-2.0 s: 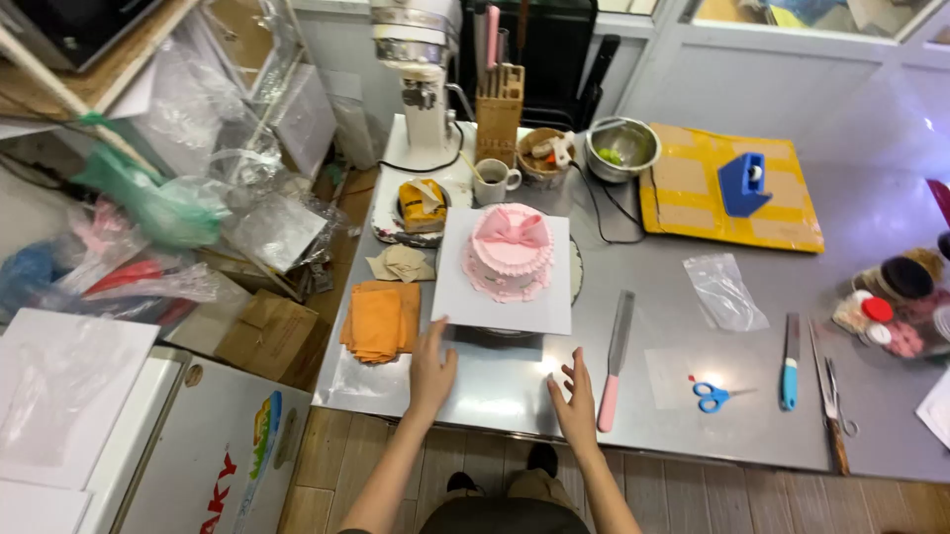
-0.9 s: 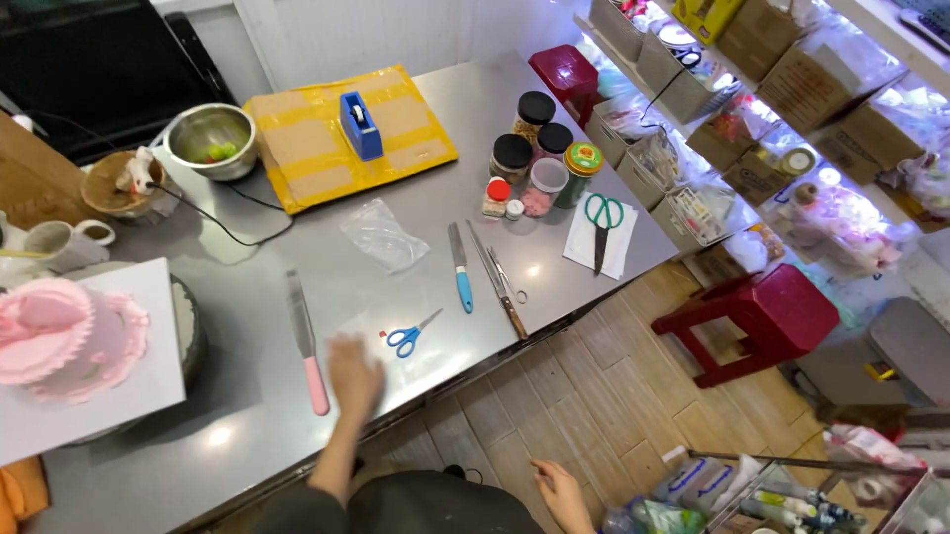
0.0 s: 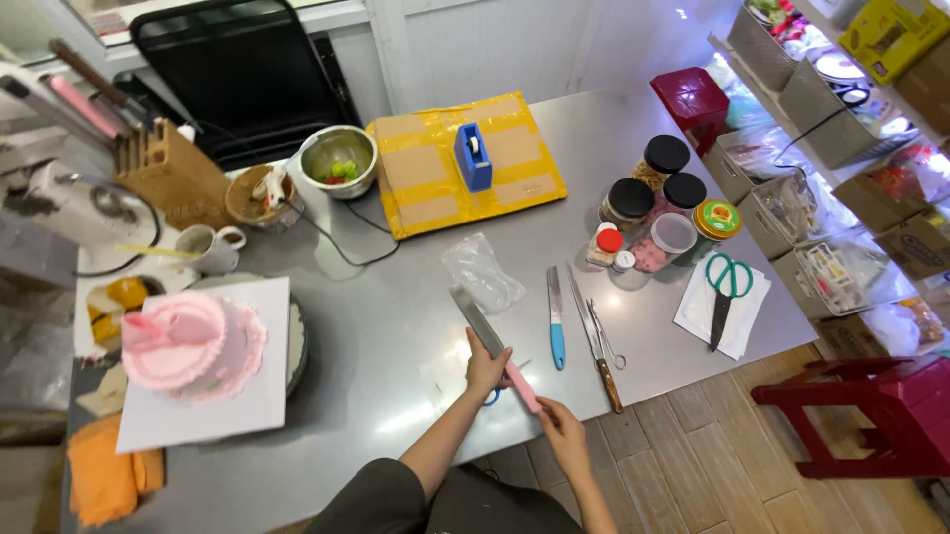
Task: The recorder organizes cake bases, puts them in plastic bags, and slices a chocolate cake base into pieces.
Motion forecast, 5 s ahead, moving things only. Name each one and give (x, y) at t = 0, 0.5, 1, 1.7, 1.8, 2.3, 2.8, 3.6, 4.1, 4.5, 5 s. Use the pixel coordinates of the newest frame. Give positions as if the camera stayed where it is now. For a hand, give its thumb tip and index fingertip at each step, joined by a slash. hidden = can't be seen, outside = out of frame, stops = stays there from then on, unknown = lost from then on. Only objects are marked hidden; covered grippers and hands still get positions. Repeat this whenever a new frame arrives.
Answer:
clear zip bag: (482, 273) (501, 267) (669, 416) outside outside outside outside outside outside outside outside
left hand: (508, 350)/(460, 332) (509, 298)/(508, 292) (602, 375)/(606, 361) (756, 455)/(745, 462) (749, 432)/(743, 446) (757, 472)/(723, 483) (765, 532)/outside outside outside outside outside
right hand: (541, 413)/(539, 397) (566, 442)/(573, 426) (706, 457)/(716, 454) outside outside outside outside outside outside outside outside

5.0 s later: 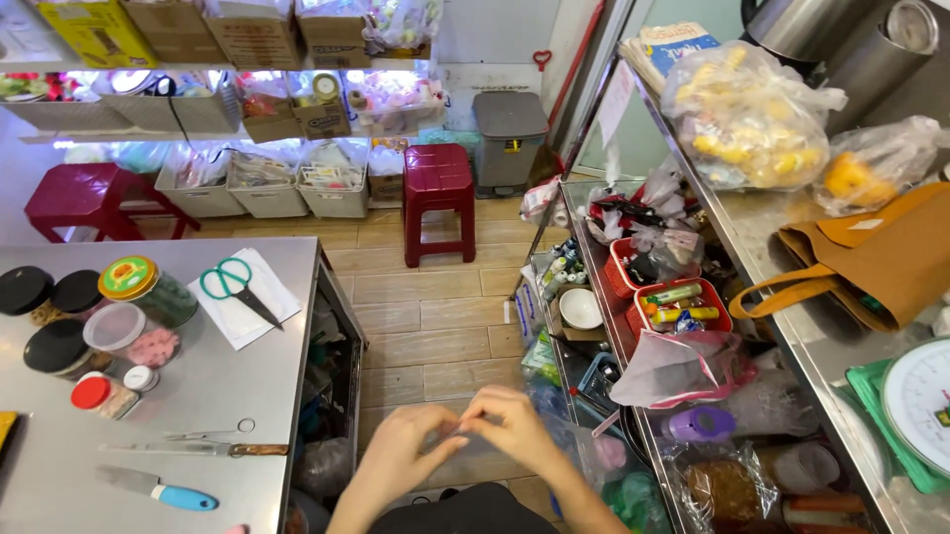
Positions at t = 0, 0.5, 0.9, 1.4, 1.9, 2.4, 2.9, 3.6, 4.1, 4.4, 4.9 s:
clear zip bag: (457, 430) (496, 436) (640, 441) outside (767, 446) (843, 206) (813, 237) hidden hidden hidden hidden
left hand: (464, 443)/(454, 428) (460, 447)/(443, 456) (435, 436)/(428, 444) (528, 475)/(530, 459) (508, 486)/(509, 471) (464, 475)/(463, 468) (478, 457)/(475, 446) outside outside outside outside
right hand: (465, 422)/(469, 420) (511, 406)/(517, 409) (721, 435)/(721, 435) outside (858, 377)/(854, 375) (911, 197)/(914, 174) (607, 321)/(609, 292) (377, 438)/(364, 429) outside outside outside

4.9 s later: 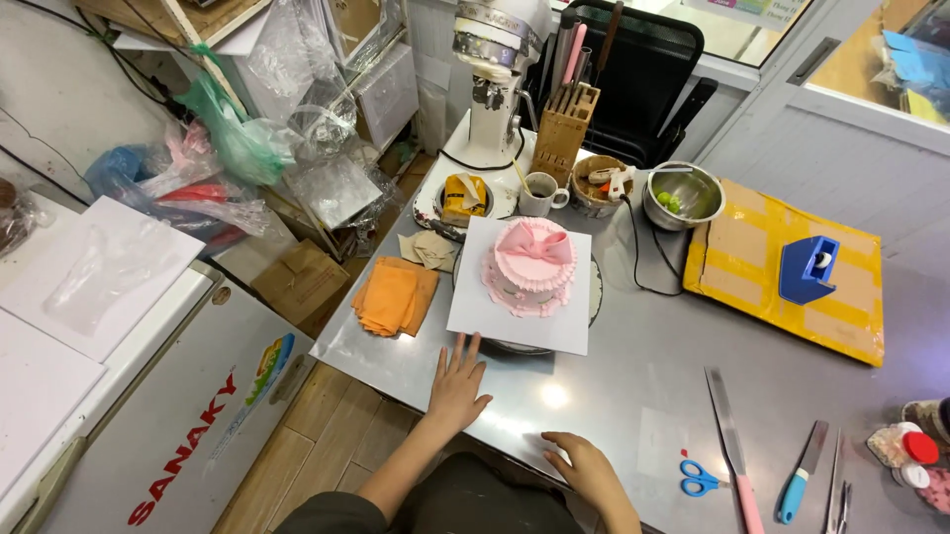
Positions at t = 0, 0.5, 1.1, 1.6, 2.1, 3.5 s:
left hand: (488, 400)/(481, 366) (486, 392)/(478, 338) (529, 397)/(510, 344) (518, 351)/(495, 312) (385, 409)/(351, 394) (451, 320)/(443, 291)
right hand: (545, 450)/(544, 434) (534, 463)/(534, 446) (563, 487)/(558, 461) (577, 500)/(569, 477) (533, 458)/(519, 435) (575, 358)/(562, 369)

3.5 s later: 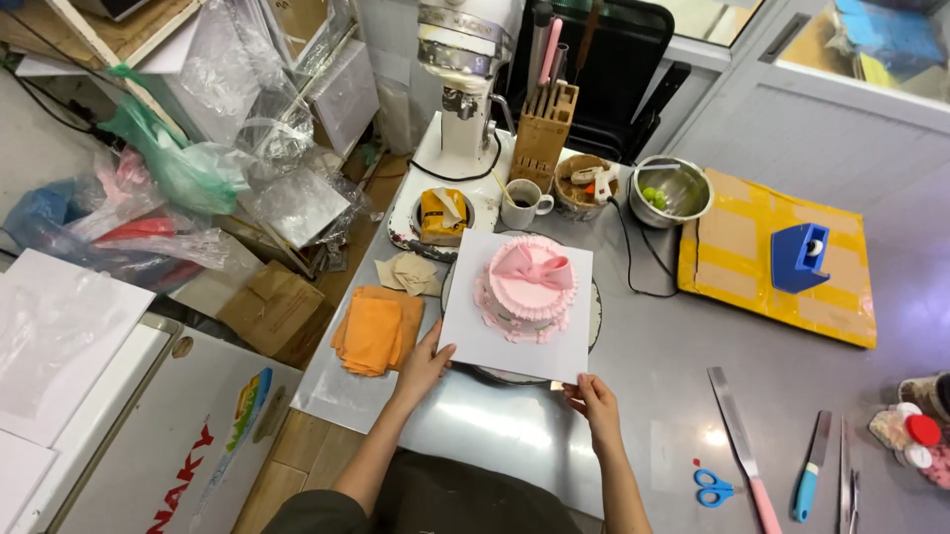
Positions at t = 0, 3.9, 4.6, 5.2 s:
left hand: (455, 349)/(442, 318) outside outside outside

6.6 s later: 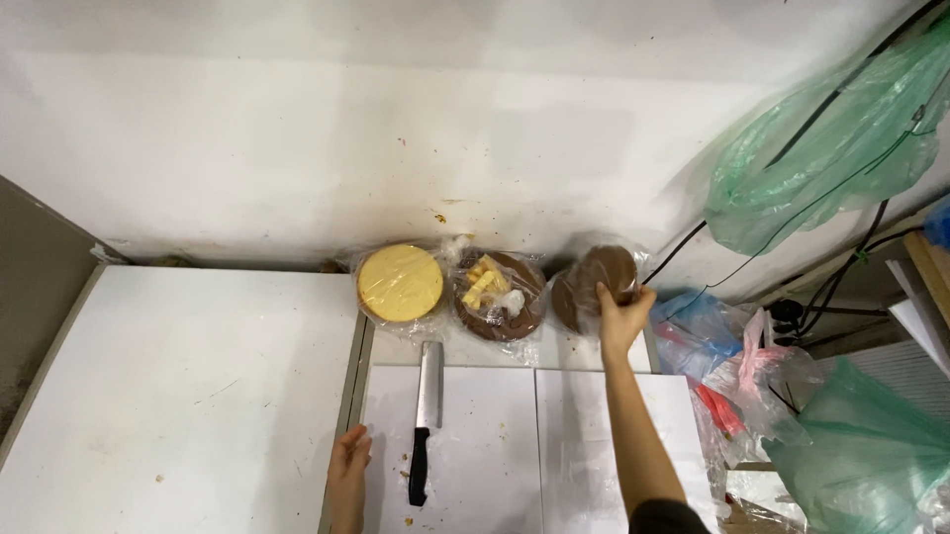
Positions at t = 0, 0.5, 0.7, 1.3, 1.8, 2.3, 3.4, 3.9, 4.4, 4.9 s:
small bagged chocolate cake base: (606, 277) (385, 454) (285, 474) (277, 488) stops
larger chocolate cake base: (577, 304) (577, 304) (581, 306) (610, 362) outside outside outside outside outside (484, 488)
clear plastic cake bag: (576, 307) (576, 307) (584, 310) (615, 354) outside outside outside outside outside (495, 487)
left hand: (366, 438)/(364, 426) (349, 451)/(353, 436) (258, 488)/(262, 477) (328, 463)/(311, 444) (501, 517)/(501, 487) (505, 502)/(502, 494) (446, 507)/(450, 478) (455, 506)/(453, 438) (447, 470)/(465, 428) (360, 386)/(371, 388)
right hand: (600, 286)/(631, 288) (535, 358)/(546, 335) (606, 349)/(624, 327) (621, 325)/(629, 307) (528, 475)/(533, 440) (523, 465)/(522, 455) outside/(488, 521) outside/(491, 524) outside/(488, 529) (522, 481)/(531, 431)

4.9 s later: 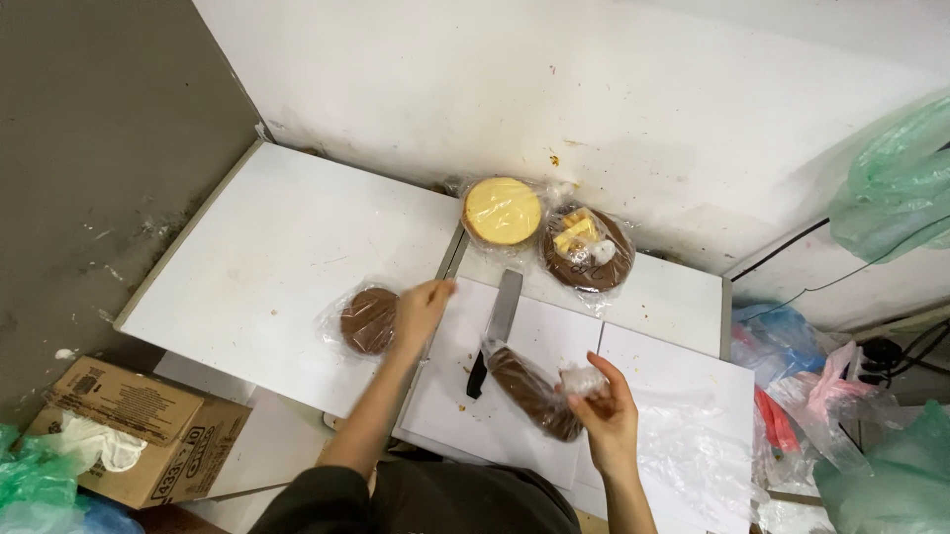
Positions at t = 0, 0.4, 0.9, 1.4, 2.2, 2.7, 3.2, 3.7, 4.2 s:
larger chocolate cake base: (533, 393) (567, 354) (548, 369) (550, 362) (534, 361) (530, 382) (573, 385) (509, 403) (451, 401)
clear plastic cake bag: (546, 390) (563, 360) (537, 387) (537, 389) (514, 384) (517, 391) (543, 398) (483, 395) (543, 390)
left hand: (445, 285)/(451, 293) (429, 307)/(425, 290) (514, 387)/(495, 394) (496, 376)/(488, 380) (456, 389)/(445, 366) (546, 416)/(561, 379) (552, 453)/(591, 398) (428, 348)/(502, 343) (401, 386)/(435, 373)
right hand: (570, 397)/(589, 358) (577, 376)/(565, 346) (545, 430)/(540, 437) (567, 418)/(563, 419) (545, 401)/(544, 398) (506, 440)/(509, 433) (594, 450)/(601, 434) (585, 394)/(588, 367) (614, 365)/(613, 375)

